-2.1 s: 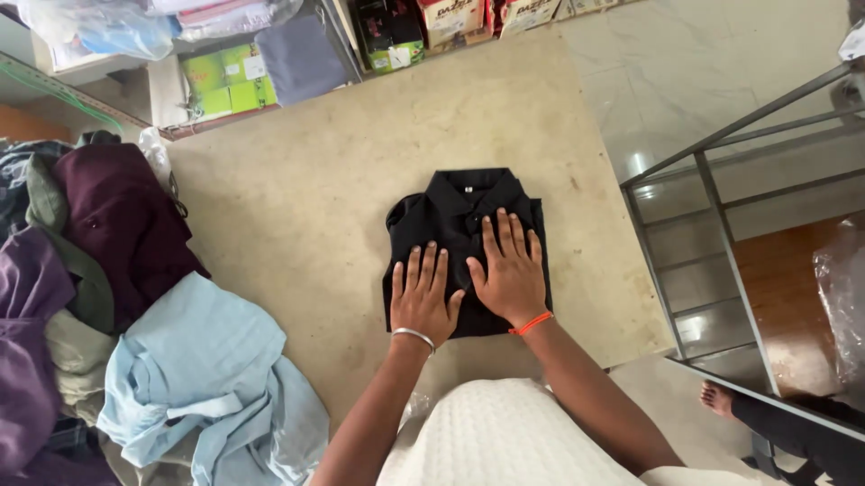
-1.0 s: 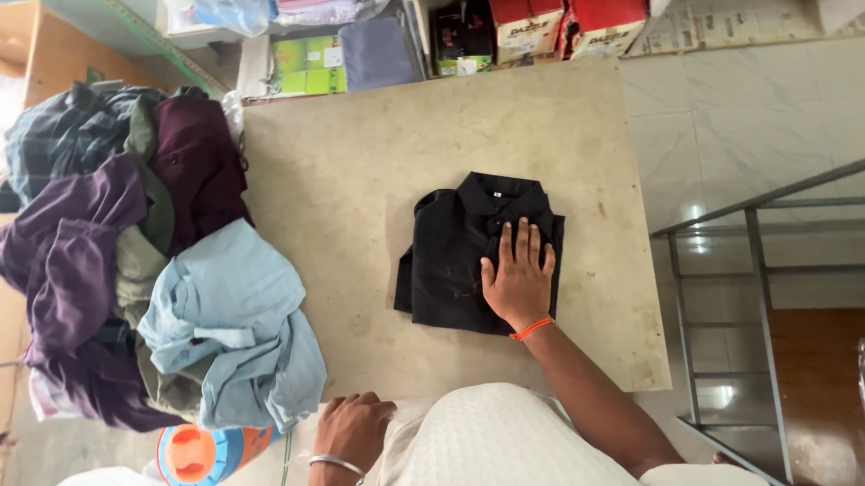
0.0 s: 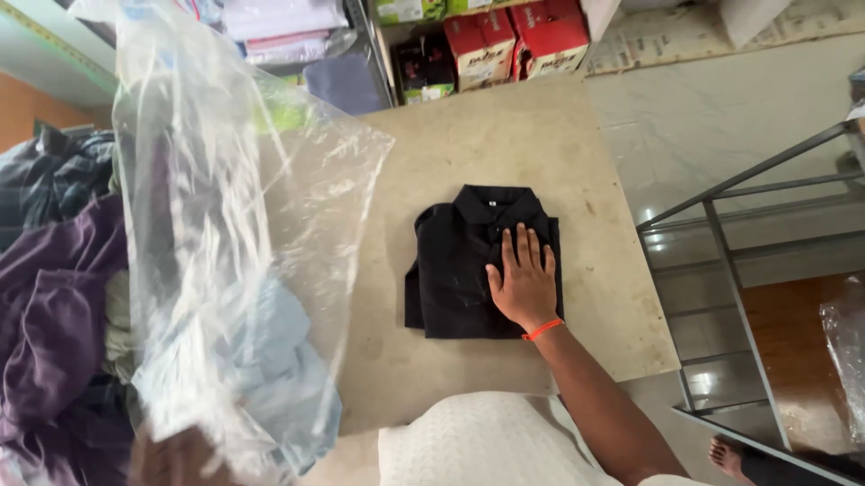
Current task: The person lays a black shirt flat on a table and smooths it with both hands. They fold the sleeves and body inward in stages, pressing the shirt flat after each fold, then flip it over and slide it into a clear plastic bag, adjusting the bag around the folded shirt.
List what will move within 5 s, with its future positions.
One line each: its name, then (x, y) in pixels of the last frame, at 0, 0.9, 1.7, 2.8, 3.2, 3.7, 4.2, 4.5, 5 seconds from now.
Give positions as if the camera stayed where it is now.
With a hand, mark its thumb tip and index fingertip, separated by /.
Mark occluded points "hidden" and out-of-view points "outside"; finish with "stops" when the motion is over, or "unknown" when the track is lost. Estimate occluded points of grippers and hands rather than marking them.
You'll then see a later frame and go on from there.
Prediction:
black collared shirt: (484, 265) (524, 280) (512, 264) (521, 271) stops
clear plastic bag: (385, 363) (367, 257) (353, 263) (365, 263) (367, 256) (365, 254) (370, 263) (370, 253) (379, 197)
right hand: (492, 263)/(509, 228) (530, 280)/(562, 254) (448, 287)/(448, 248) (488, 268)/(507, 234) (484, 271)/(508, 234) (478, 281)/(492, 248) (484, 289)/(498, 255) (485, 296)/(499, 261) (487, 296)/(499, 261)

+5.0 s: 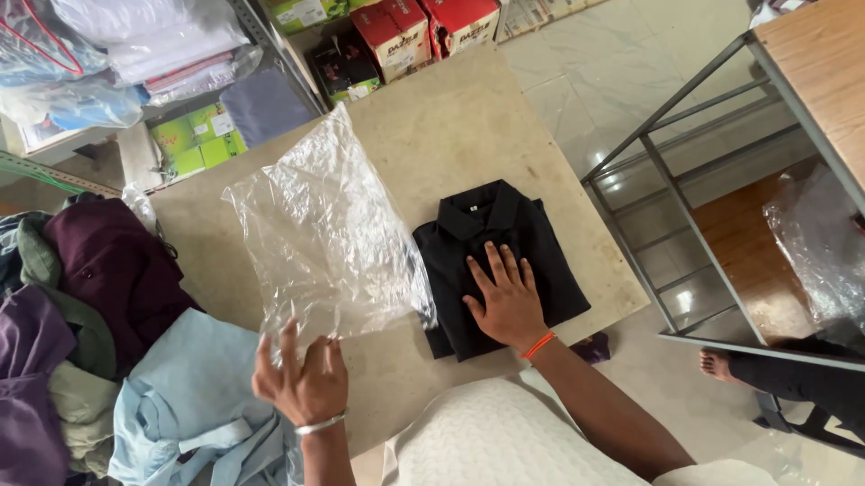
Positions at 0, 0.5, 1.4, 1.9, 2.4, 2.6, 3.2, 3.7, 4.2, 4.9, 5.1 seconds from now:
black collared shirt: (499, 271) (499, 271) (499, 271) (499, 271) (499, 271) (499, 271) (499, 271) (499, 271) (519, 286) (513, 318) (517, 314)
clear plastic bag: (328, 236) (309, 228) (354, 230) (365, 274) (362, 260) (357, 256) (344, 282) (333, 278) (324, 258) (301, 251) (307, 246)
left hand: (330, 338)/(318, 340) (370, 303)/(362, 294) (378, 316)/(372, 306) (377, 330)/(374, 324) (388, 359)/(386, 348) (388, 359)/(385, 348) (388, 356)/(385, 346) (351, 326)/(347, 323) (392, 320)/(381, 307) (385, 306)/(370, 297) (380, 306)/(367, 298)
right hand: (467, 299)/(469, 261) (485, 307)/(481, 269) (409, 339)/(388, 310) (426, 377)/(415, 367) (410, 376)/(382, 317) (403, 341)/(392, 307) (397, 350)/(390, 283) (477, 355)/(464, 335) (571, 284)/(603, 255) (607, 345)/(588, 355) (599, 363)/(584, 363)

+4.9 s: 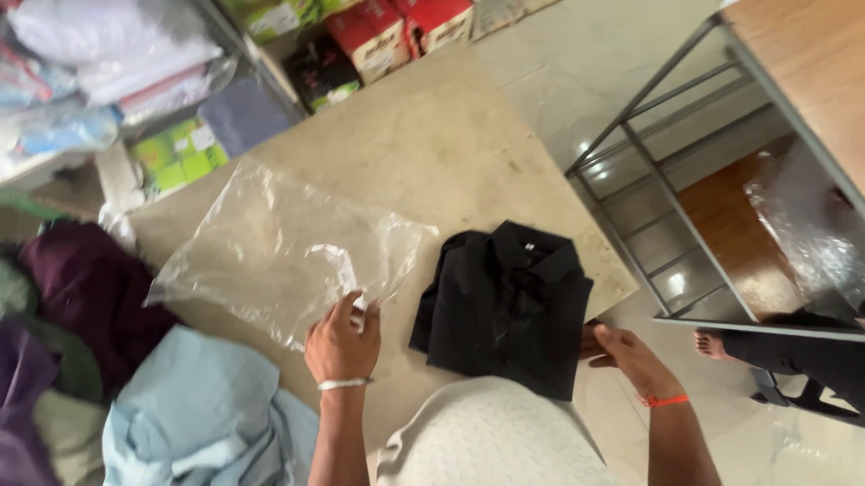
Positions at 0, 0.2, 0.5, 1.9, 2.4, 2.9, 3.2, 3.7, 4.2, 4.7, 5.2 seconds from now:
black collared shirt: (506, 308) (511, 305) (519, 302) (496, 307) (479, 311) (462, 280) (453, 295) (451, 271) (462, 273) (452, 271) (449, 266)
clear plastic bag: (286, 252) (291, 247) (295, 251) (310, 256) (305, 261) (298, 210) (326, 210) (328, 211) (331, 196) (334, 186) (334, 181)
left hand: (374, 303)/(359, 295) (369, 304)/(356, 296) (374, 311)/(363, 301) (390, 304)/(378, 296) (401, 312)/(394, 302) (368, 319)/(369, 306) (380, 308)/(377, 297) (408, 320)/(408, 303) (385, 319)/(390, 298) (342, 309)/(343, 294) (336, 293)/(332, 288)
right hand: (599, 329)/(581, 340) (593, 348)/(579, 349) (564, 361)/(558, 366) (504, 277)/(494, 243) (469, 274)/(453, 257) (482, 230)/(476, 222) (458, 251)/(451, 245) (472, 225)/(468, 203) (472, 225)/(468, 205) (470, 226)/(469, 205) (409, 346)/(404, 293)

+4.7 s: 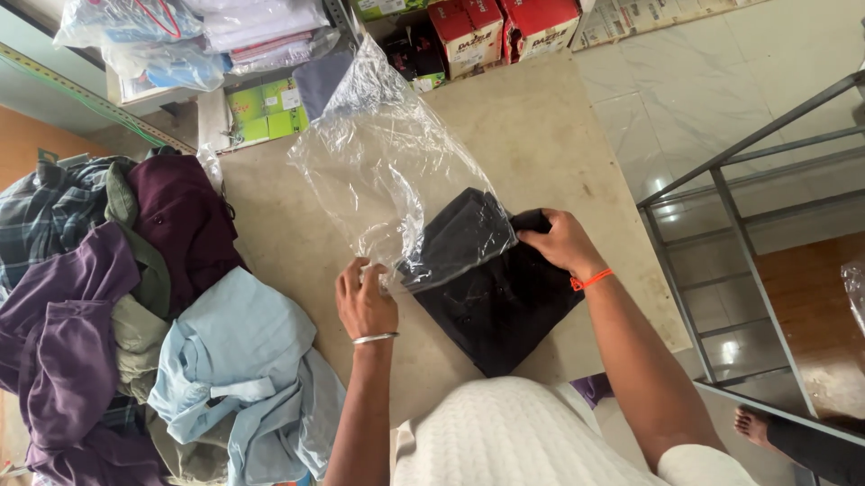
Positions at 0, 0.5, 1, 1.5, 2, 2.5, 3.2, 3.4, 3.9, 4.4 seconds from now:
black collared shirt: (492, 277) (494, 269) (500, 275) (502, 276) (485, 270) (475, 282) (482, 283) (481, 275) (476, 285) (465, 301)
clear plastic bag: (399, 169) (400, 164) (399, 169) (398, 165) (376, 201) (360, 211) (413, 182) (411, 181) (416, 186) (464, 196)
left hand: (378, 286)/(383, 272) (378, 270)/(375, 264) (374, 265)/(370, 250) (381, 265)/(379, 252) (399, 312)/(401, 289) (402, 328)/(401, 301) (388, 304)/(410, 279) (389, 304)/(411, 282) (392, 307)/(413, 283) (389, 279)/(385, 269)
right hand: (519, 237)/(523, 216) (434, 337)/(442, 285) (454, 305)/(452, 278) (465, 291)/(462, 267) (434, 317)/(431, 299) (522, 232)/(543, 200) (518, 252)/(519, 244) (524, 242)/(528, 226) (514, 253)/(519, 212) (518, 289)/(544, 261)

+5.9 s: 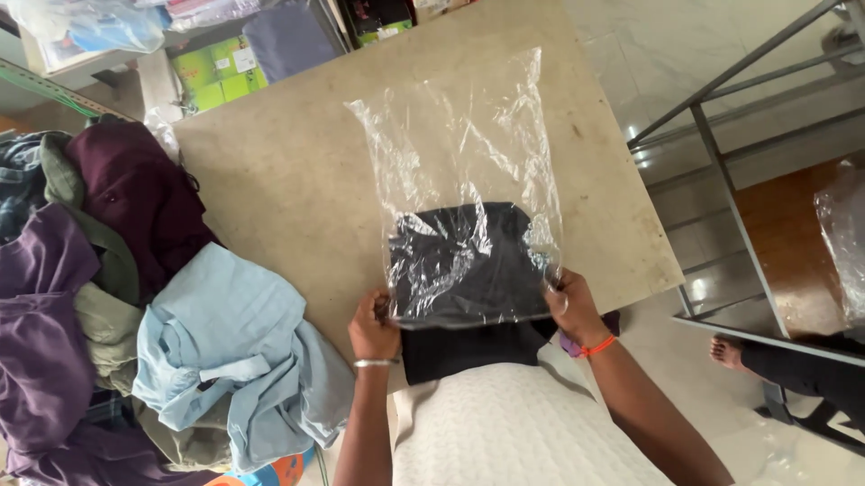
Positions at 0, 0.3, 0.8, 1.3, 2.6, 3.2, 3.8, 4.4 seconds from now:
black collared shirt: (470, 289) (466, 300) (467, 300) (520, 350) (493, 238) (477, 227) (477, 227) (491, 282)
clear plastic bag: (459, 200) (452, 242) (459, 255) (513, 288) (518, 237) (508, 220) (508, 220) (499, 278)
left hand: (389, 310)/(385, 293) (400, 363)/(391, 348) (377, 358)/(367, 329) (341, 393)/(331, 363) (504, 267)/(490, 221) (480, 231)/(457, 188) (475, 233)/(453, 192) (415, 228)/(390, 210)
right hand: (542, 285)/(540, 290) (540, 316)/(541, 318) (553, 306)/(547, 306) (662, 261)/(662, 297) (592, 168)/(609, 141) (483, 210)/(502, 168) (487, 214)/(515, 168) (549, 205)/(610, 173)

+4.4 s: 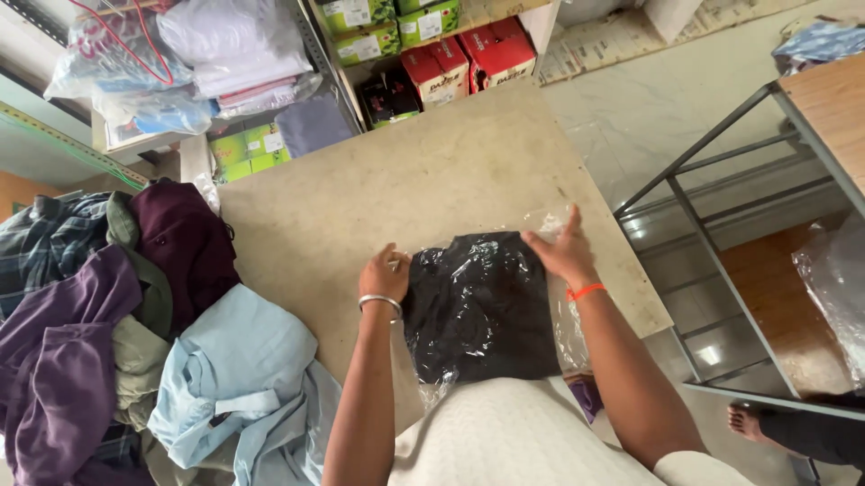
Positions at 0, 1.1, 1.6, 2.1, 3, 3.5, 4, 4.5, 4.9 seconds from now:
black collared shirt: (478, 308) (479, 362) (423, 262) stops
clear plastic bag: (487, 304) (507, 367) (457, 245) (449, 238) stops
left hand: (408, 258)/(386, 242) (368, 308)/(364, 305) (447, 284)/(415, 251) (449, 295)/(422, 260) stops
right hand: (529, 235)/(584, 207) (599, 399)/(620, 365) (455, 280)/(467, 234) (451, 290)/(461, 254) (457, 283)/(461, 252) stops

